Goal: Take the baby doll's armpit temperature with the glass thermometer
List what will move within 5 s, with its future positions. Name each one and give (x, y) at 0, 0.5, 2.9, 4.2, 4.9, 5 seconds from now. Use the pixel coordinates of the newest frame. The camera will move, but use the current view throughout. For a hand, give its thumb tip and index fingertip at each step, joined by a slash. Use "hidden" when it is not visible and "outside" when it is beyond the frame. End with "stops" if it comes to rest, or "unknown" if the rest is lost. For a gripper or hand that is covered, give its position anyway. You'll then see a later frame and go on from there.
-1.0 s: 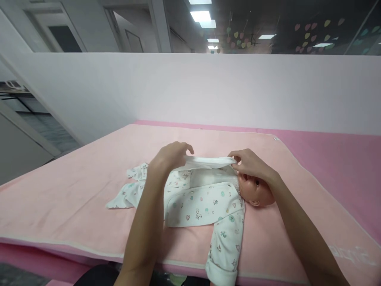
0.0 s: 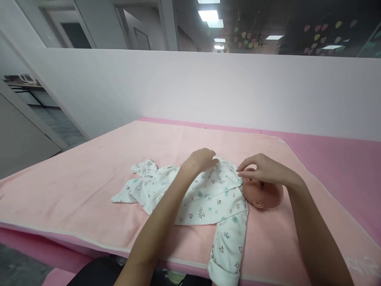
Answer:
left hand: (218, 159)/(214, 161) (226, 162)/(219, 162) (225, 164)/(215, 167) (229, 177)/(230, 175) (224, 160)/(223, 167) (221, 159)/(221, 165)
right hand: (241, 175)/(242, 179) (240, 173)/(249, 180) (241, 168)/(249, 176) (242, 166)/(254, 173) (238, 165)/(246, 175) (237, 165)/(243, 175)

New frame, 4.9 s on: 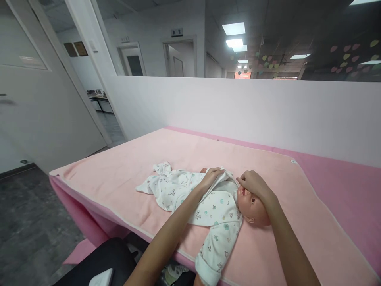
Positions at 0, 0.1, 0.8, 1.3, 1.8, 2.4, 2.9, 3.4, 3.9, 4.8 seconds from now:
glass thermometer with blue tip: hidden hidden hidden (245, 176) (251, 151) (270, 221) (275, 247) (275, 252) stops
white patterned baby onesie: (205, 203) (204, 202) (205, 204) (204, 203) (203, 204) (205, 194) (205, 194) (206, 195) (200, 192) (197, 193)
left hand: (225, 171)/(225, 177) (223, 169)/(223, 175) (224, 170)/(225, 174) (230, 182)/(231, 184) (233, 192)/(233, 197) (203, 211)/(206, 195) (189, 200)/(193, 194) (191, 188)/(197, 183) (229, 192)/(231, 193) (226, 195)/(234, 191)
right hand: (238, 178)/(244, 188) (237, 177)/(242, 187) (235, 182)/(232, 185) (259, 173)/(255, 174) (279, 158)/(279, 152) (295, 237)/(296, 230) (299, 269)/(300, 251) (229, 196)/(229, 185) (231, 195)/(229, 186) (232, 197)/(230, 187)

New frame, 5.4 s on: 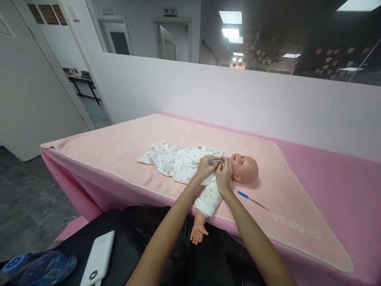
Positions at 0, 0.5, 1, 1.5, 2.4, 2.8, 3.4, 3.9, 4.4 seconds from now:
left hand: (218, 163)/(222, 160) (217, 162)/(221, 160) (216, 162)/(220, 160) (215, 161)/(220, 161) (219, 163)/(218, 161) (214, 162)/(215, 161) (206, 164)/(210, 160) (208, 162)/(211, 156) (208, 162)/(209, 158)
right hand: (223, 163)/(220, 157) (222, 162)/(220, 157) (223, 162)/(217, 160) (222, 161)/(218, 159) (223, 162)/(219, 159) (224, 163)/(218, 159) (210, 162)/(209, 163) stops

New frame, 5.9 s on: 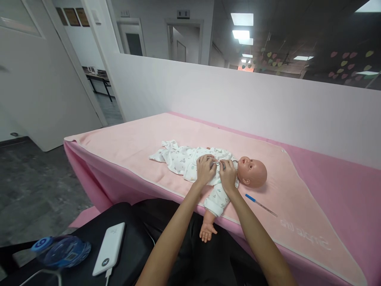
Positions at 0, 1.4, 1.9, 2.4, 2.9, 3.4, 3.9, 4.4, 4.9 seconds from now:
left hand: (215, 163)/(217, 163) (206, 164)/(208, 159) (197, 162)/(202, 158) (203, 164)/(208, 161) (206, 164)/(209, 162) (206, 164)/(207, 157) (205, 164)/(207, 157) (206, 165)/(208, 159) (205, 163)/(206, 162)
right hand: (221, 162)/(219, 162) (228, 161)/(227, 156) (206, 164)/(206, 160) (209, 163)/(208, 163) (210, 163)/(207, 162) stops

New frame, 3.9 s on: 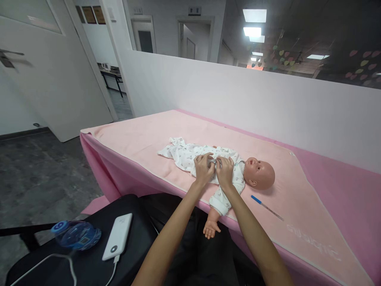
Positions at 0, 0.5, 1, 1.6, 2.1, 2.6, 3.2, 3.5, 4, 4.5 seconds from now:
glass thermometer with blue tip: (266, 207) (266, 207) (266, 207) (266, 207) (266, 207) (266, 207) (266, 207) (266, 208) (268, 196) (257, 192)
left hand: (211, 162)/(214, 155) (212, 164)/(214, 158) (212, 161)/(213, 160) (203, 157)/(202, 155) (214, 160)/(214, 158) (210, 158)/(210, 157) (208, 157)/(207, 154) (205, 154)/(201, 149) (199, 153)/(198, 150) (197, 154)/(199, 153)
right hand: (218, 160)/(215, 160) (219, 160)/(216, 159) (218, 160)/(216, 158) (219, 159)/(218, 158) (220, 159)/(219, 159) (221, 160)/(220, 158) (249, 189)/(245, 183) (278, 220)/(276, 218) (275, 193)/(272, 196) (257, 185)/(255, 194)

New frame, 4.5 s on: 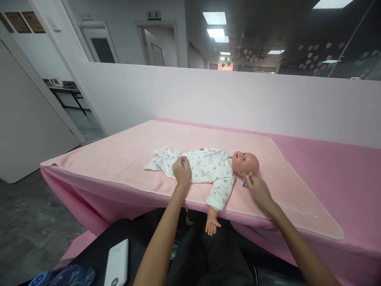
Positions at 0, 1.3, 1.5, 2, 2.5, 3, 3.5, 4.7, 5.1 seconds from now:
glass thermometer with blue tip: (247, 182) (254, 184) (252, 178) (256, 190) (253, 186) stops
left hand: (186, 161)/(187, 159) (186, 161)/(189, 160) (186, 161)/(189, 160) (188, 161)/(188, 157) (224, 162)/(225, 161) (220, 161)/(221, 161) stops
right hand: (246, 175)/(246, 184) (263, 171)/(258, 177) (268, 170)/(258, 174) (256, 190)/(252, 189) (254, 187)/(250, 189) (223, 163)/(217, 155) (224, 162)/(221, 153) stops

